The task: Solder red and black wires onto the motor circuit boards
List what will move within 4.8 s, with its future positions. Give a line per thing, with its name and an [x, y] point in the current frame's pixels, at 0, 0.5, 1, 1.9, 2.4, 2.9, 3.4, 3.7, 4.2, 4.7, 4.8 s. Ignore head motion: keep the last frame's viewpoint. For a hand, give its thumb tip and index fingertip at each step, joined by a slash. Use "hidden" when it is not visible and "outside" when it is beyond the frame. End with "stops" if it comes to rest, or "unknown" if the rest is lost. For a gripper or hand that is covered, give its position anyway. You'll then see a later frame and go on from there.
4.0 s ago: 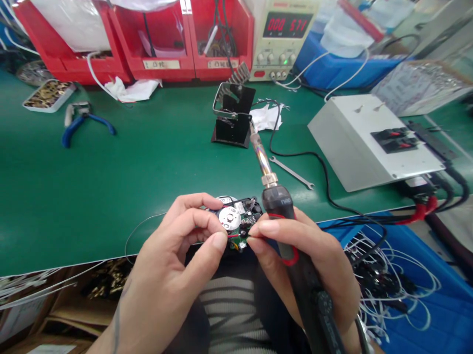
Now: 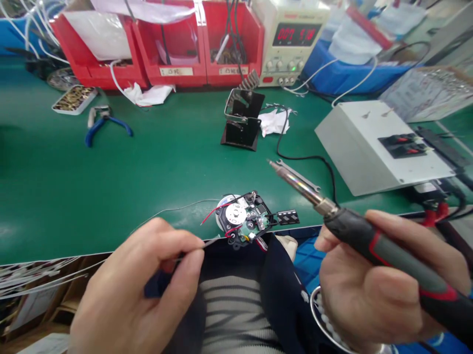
black and red soldering iron: [366, 241] [341, 252] [338, 250] [347, 264] [343, 267] [359, 222] [323, 212] [361, 225] [345, 255] [340, 254] [354, 257]
thin silver solder wire: [161, 211] [199, 194] [202, 194] [195, 196] [192, 195] [206, 195] [153, 208] hidden hidden hidden hidden
left hand: [191, 248]/[200, 253] [208, 210]/[215, 224] [211, 209]/[217, 221] [207, 223]/[214, 236] [214, 219]/[220, 234] [198, 206]/[202, 207] [227, 212]/[234, 220] [221, 215]/[225, 225] stops
right hand: [367, 262]/[376, 211] [353, 263]/[343, 227] [340, 263]/[349, 253] [381, 286]/[339, 237] [358, 291]/[342, 252] [342, 248]/[370, 212] [287, 219]/[321, 182] [370, 255]/[370, 202] [373, 259]/[340, 229] [365, 255]/[345, 231] [397, 262]/[354, 231]

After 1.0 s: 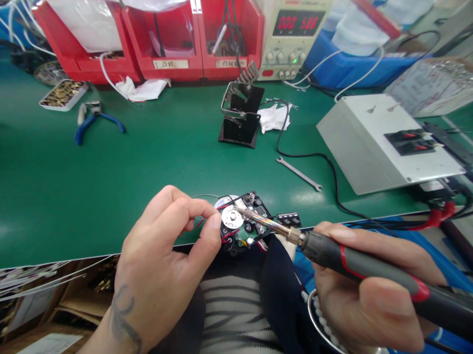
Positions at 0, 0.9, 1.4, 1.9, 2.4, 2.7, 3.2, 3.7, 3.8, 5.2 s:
black and red soldering iron: [346, 260] [356, 275] [351, 278] [371, 230] [329, 216] [374, 233] [354, 266] [349, 264] [364, 268] hidden
thin silver solder wire: [196, 196] [187, 199] [185, 198] [200, 197] [141, 213] hidden hidden hidden hidden hidden
left hand: [206, 212]/[213, 225] [202, 227]/[210, 241] [209, 223]/[217, 239] [192, 209]/[197, 209] [223, 215]/[231, 224] [217, 218]/[221, 229] [221, 220]/[224, 232] stops
right hand: [347, 272]/[361, 266] [396, 303]/[346, 245] [369, 306]/[349, 260] [351, 258]/[386, 219] [289, 222]/[327, 183] [385, 269]/[385, 207] [388, 272]/[348, 236] [378, 266]/[354, 238] [416, 275]/[364, 239] unknown

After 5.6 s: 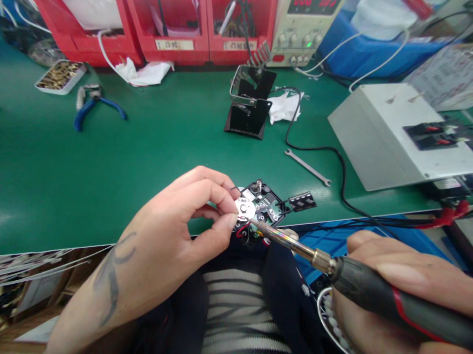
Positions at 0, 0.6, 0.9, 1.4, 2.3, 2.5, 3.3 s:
black and red soldering iron: hidden [395, 210] [344, 200] [348, 198] [374, 245] stops
left hand: [231, 212]/[235, 225] [230, 212]/[234, 224] [228, 211]/[232, 224] [236, 191]/[248, 200] [240, 202]/[232, 209] stops

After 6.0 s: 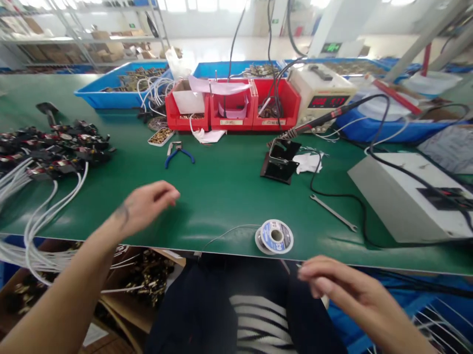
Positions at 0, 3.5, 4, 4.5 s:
motor circuit board with wires: hidden outside [349, 323] [269, 241]
left hand: [175, 191]/[171, 196] outside/[364, 329] [302, 343]/[335, 286] [277, 255]/[263, 221]

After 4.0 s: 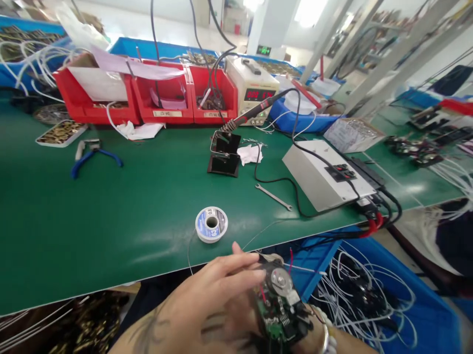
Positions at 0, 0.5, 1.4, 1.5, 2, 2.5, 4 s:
black and red soldering iron: [256, 109] [256, 109] [296, 108] [287, 149] [246, 226] [243, 228] [246, 233]
motor circuit board with wires: [282, 307] [207, 246] [218, 236] [218, 235] [214, 232] [213, 233] [210, 233]
left hand: [248, 344]/[268, 277] [217, 260]/[201, 225] [225, 247]/[216, 220] [228, 246]/[217, 219] [215, 261]/[209, 255] [205, 250]/[207, 255] [197, 236]/[198, 245]

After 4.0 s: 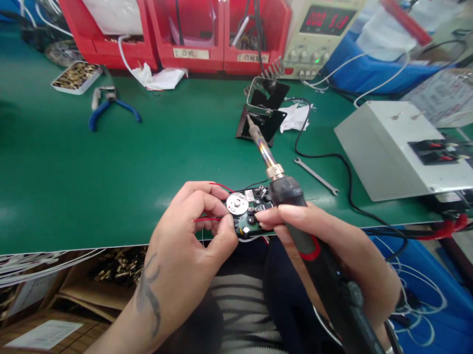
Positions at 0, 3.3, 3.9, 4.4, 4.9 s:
black and red soldering iron: [297, 218] hidden hidden [330, 234] [314, 223]
left hand: [227, 212]/[228, 223] [230, 216]/[230, 232] [228, 218]/[229, 232] [233, 217]/[232, 230] [211, 242]/[211, 242]

